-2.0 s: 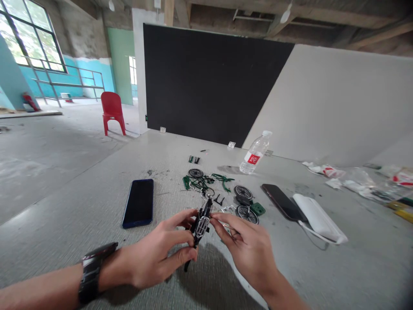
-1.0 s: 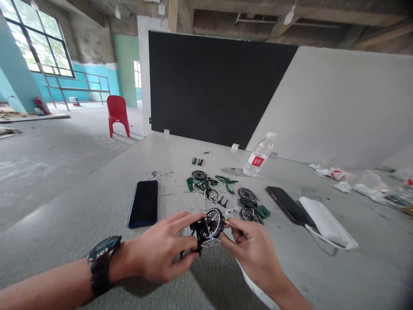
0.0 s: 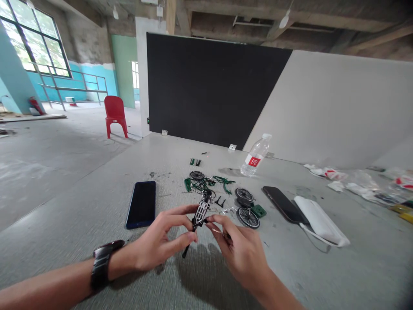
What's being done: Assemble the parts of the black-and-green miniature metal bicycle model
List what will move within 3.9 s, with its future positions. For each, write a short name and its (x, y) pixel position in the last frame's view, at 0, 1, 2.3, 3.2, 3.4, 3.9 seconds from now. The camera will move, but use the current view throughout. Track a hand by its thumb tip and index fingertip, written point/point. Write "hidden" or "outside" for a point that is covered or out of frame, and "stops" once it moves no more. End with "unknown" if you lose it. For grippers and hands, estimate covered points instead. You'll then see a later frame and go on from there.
black miniature bicycle frame with rear wheel: (201, 215) (200, 204) (199, 210) (198, 208) (197, 205) (198, 209)
small black-handled screwdriver: (225, 233) (215, 234) (206, 241) hidden hidden (211, 222)
left hand: (193, 236)/(194, 240) (193, 218)/(191, 227) (196, 218)/(190, 231) (193, 215)/(188, 225) (193, 213)/(187, 223) (195, 219)/(193, 230)
right hand: (212, 226)/(209, 220) (210, 228)/(209, 229) (205, 230)/(206, 235) (216, 224)/(210, 221) (210, 232)/(207, 235) (208, 218)/(211, 221)

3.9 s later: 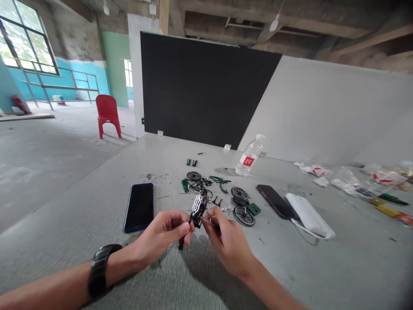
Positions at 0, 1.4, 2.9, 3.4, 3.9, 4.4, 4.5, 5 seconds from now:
black miniature bicycle frame with rear wheel: (197, 210) (175, 200) (176, 208) (177, 208) (177, 208) (187, 211) stops
small black-handled screwdriver: (210, 222) (207, 202) (207, 217) (203, 219) (204, 219) (215, 208) (215, 210) (222, 205)
left hand: (195, 221)/(193, 231) (182, 208)/(177, 195) (183, 211)/(182, 202) (183, 212)/(183, 201) (183, 212)/(183, 202) (184, 203)/(187, 198) (185, 206)/(189, 202) (188, 213)/(187, 209)
right hand: (207, 218)/(210, 221) (199, 199)/(201, 200) (189, 215)/(190, 208) (187, 220)/(189, 216) (187, 219)/(188, 217) (199, 201)/(197, 197) (200, 201)/(198, 196) (207, 196)/(204, 193)

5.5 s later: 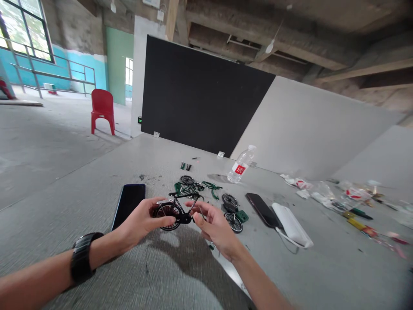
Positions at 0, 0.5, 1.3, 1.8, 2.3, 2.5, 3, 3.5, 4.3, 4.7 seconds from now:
black miniature bicycle frame with rear wheel: (176, 212) (165, 208) (164, 208) (164, 208) (166, 210) (166, 208) (167, 184) (165, 194) (175, 209) (175, 208)
small black-handled screwdriver: hidden hidden (200, 184) (201, 182) (213, 186) (212, 183) (207, 179) (215, 191) (213, 207) (215, 207)
left hand: (178, 219)/(178, 209) (174, 210)/(173, 203) (171, 206)/(170, 200) (171, 206)/(171, 200) (172, 209)/(172, 203) (173, 206)/(172, 202) (174, 183)/(172, 181) (171, 191)/(170, 190) (182, 205)/(181, 203) (182, 204)/(181, 203)
right hand: (192, 211)/(186, 204) (218, 194)/(215, 202) (198, 186)/(197, 185) (193, 182)/(195, 185) (210, 186)/(209, 186) (209, 184)/(207, 186) (203, 182)/(203, 182) (212, 193)/(212, 192) (210, 210)/(214, 206) (211, 210)/(215, 206)

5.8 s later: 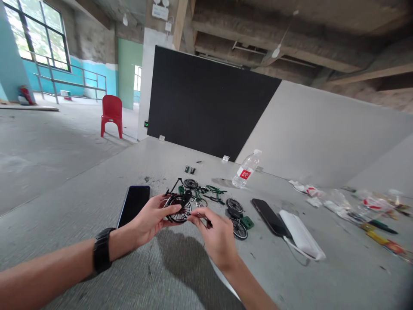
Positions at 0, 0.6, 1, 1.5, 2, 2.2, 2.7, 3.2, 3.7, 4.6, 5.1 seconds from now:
black miniature bicycle frame with rear wheel: (177, 204) (174, 202) (172, 195) (171, 196) (172, 197) (174, 198) (179, 191) (190, 191) (188, 191) (186, 193) (184, 193)
small black-handled screwdriver: (205, 220) (201, 223) (198, 226) (194, 230) (204, 219) (203, 219) (206, 217) (213, 213) (211, 216) stops
small black bicycle kickstand: (190, 217) (180, 227) (177, 233) (183, 226) (190, 211) (191, 210) (194, 206) (203, 203) (200, 203) stops
left hand: (183, 205)/(180, 200) (181, 201)/(177, 200) (176, 196)/(174, 194) (176, 195)/(173, 194) (177, 197)/(175, 194) (178, 197)/(175, 195) (182, 193)/(180, 192) (197, 191)/(193, 188) (195, 193)/(190, 189) (192, 194)/(186, 190) (189, 194)/(183, 188)
right hand: (191, 215)/(190, 215) (188, 217)/(184, 211) (177, 238)/(177, 226) (181, 231)/(177, 231) (190, 213)/(189, 212) (190, 211)/(191, 210) (195, 207)/(199, 203) (201, 203)/(206, 201) (200, 207)/(200, 198) (200, 210)/(198, 201) (202, 210)/(198, 201)

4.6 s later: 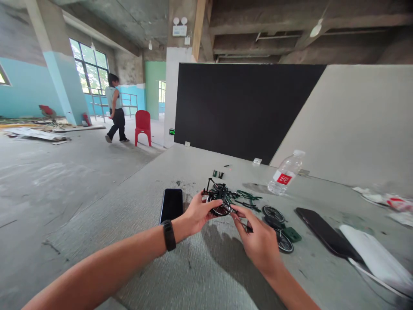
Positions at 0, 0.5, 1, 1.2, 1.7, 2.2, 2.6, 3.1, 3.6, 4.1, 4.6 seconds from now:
left hand: (224, 200)/(218, 195) (222, 199)/(214, 193) (223, 200)/(217, 198) (224, 201)/(218, 198) (226, 204)/(219, 198) (222, 197)/(219, 199) (222, 198)/(218, 202) stops
right hand: (234, 216)/(231, 207) (236, 217)/(231, 207) (236, 219)/(230, 207) (235, 219)/(230, 208) (235, 218)/(230, 210) (235, 219)/(228, 211) (235, 220)/(226, 211) (235, 221)/(225, 213) (234, 222)/(223, 211) (234, 224)/(224, 213) (237, 225)/(225, 214)

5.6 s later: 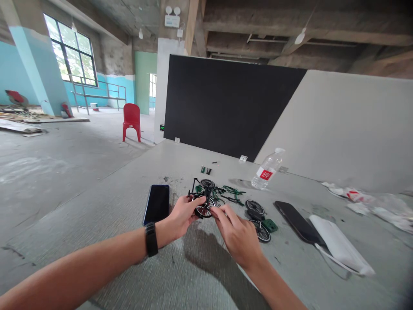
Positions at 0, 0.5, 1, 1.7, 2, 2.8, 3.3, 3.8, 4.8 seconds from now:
small black-handled screwdriver: hidden (222, 222) (223, 221) (227, 220) (233, 222) (227, 223) (227, 224) (228, 224) (224, 222)

